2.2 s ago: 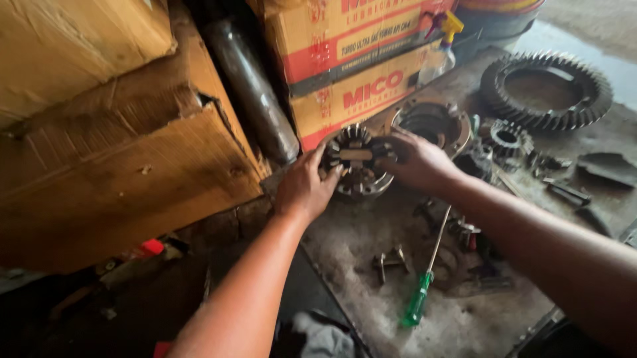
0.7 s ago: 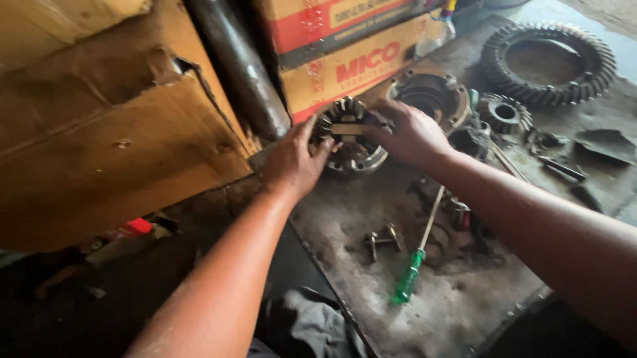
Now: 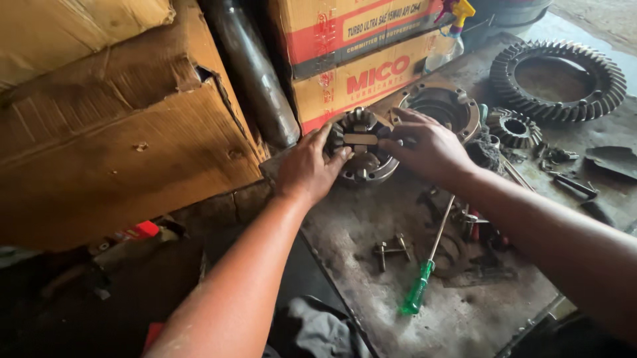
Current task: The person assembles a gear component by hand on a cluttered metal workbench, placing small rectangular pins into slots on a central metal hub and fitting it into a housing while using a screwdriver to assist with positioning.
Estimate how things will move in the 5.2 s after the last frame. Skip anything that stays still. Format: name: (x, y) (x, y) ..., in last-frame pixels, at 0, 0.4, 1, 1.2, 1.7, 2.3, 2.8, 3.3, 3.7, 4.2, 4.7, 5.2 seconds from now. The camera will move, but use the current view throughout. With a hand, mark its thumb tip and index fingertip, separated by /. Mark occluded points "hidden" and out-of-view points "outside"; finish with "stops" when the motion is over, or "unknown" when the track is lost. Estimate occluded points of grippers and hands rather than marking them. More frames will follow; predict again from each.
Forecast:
left hand: (349, 150)/(325, 121) (349, 152)/(325, 119) (349, 150)/(325, 119) (349, 150)/(325, 118) (349, 152)/(324, 120) (348, 150)/(323, 122) (347, 152)/(322, 124) (346, 153)/(321, 125) (348, 154)/(322, 124) (350, 157)/(325, 123) (351, 161)/(324, 123) (357, 164)/(323, 122)

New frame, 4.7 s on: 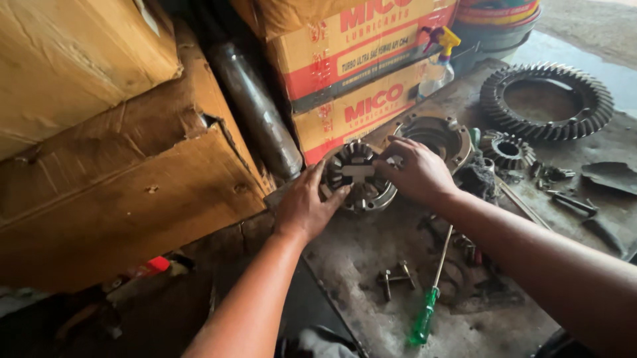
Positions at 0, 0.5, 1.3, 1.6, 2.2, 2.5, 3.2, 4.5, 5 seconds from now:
right hand: (375, 165)/(384, 155) (374, 173)/(381, 159) (374, 174)/(380, 165) (372, 172)/(376, 159) (374, 179)/(378, 172) (371, 175)/(374, 160) (371, 175)/(377, 162) (375, 180)/(375, 158) (374, 176)/(377, 165)

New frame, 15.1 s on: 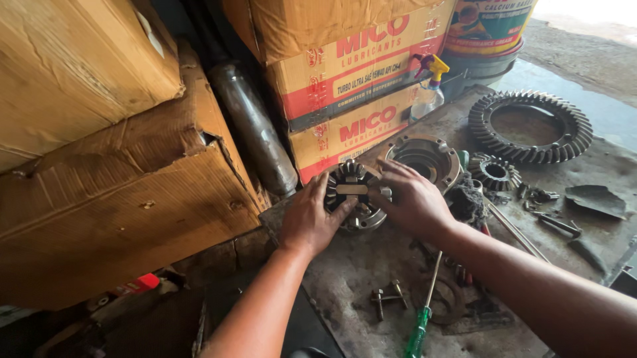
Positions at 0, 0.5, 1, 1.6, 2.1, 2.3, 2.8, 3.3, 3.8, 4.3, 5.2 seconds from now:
right hand: (373, 199)/(373, 184) (373, 190)/(374, 181) (371, 204)/(374, 189) (370, 187)/(372, 177) (372, 204)/(370, 194) (374, 195)/(376, 175) (371, 189)/(373, 180) (370, 189)/(376, 171) (370, 190)/(377, 185) (372, 190)/(378, 179) (375, 192)/(378, 186)

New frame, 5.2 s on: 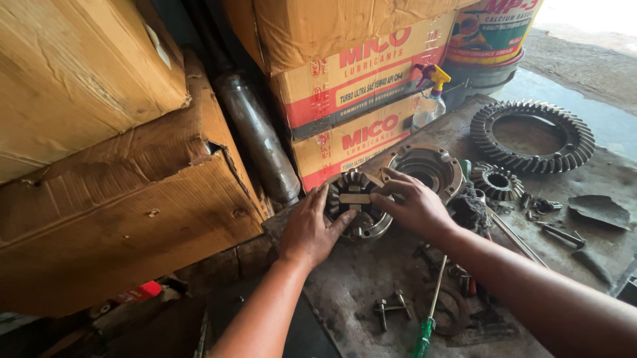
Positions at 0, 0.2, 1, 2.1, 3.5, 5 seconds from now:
right hand: (375, 200)/(378, 194) (373, 195)/(377, 187) (371, 198)/(375, 195) (372, 200)/(377, 183) (376, 204)/(379, 185) (378, 183)/(384, 178)

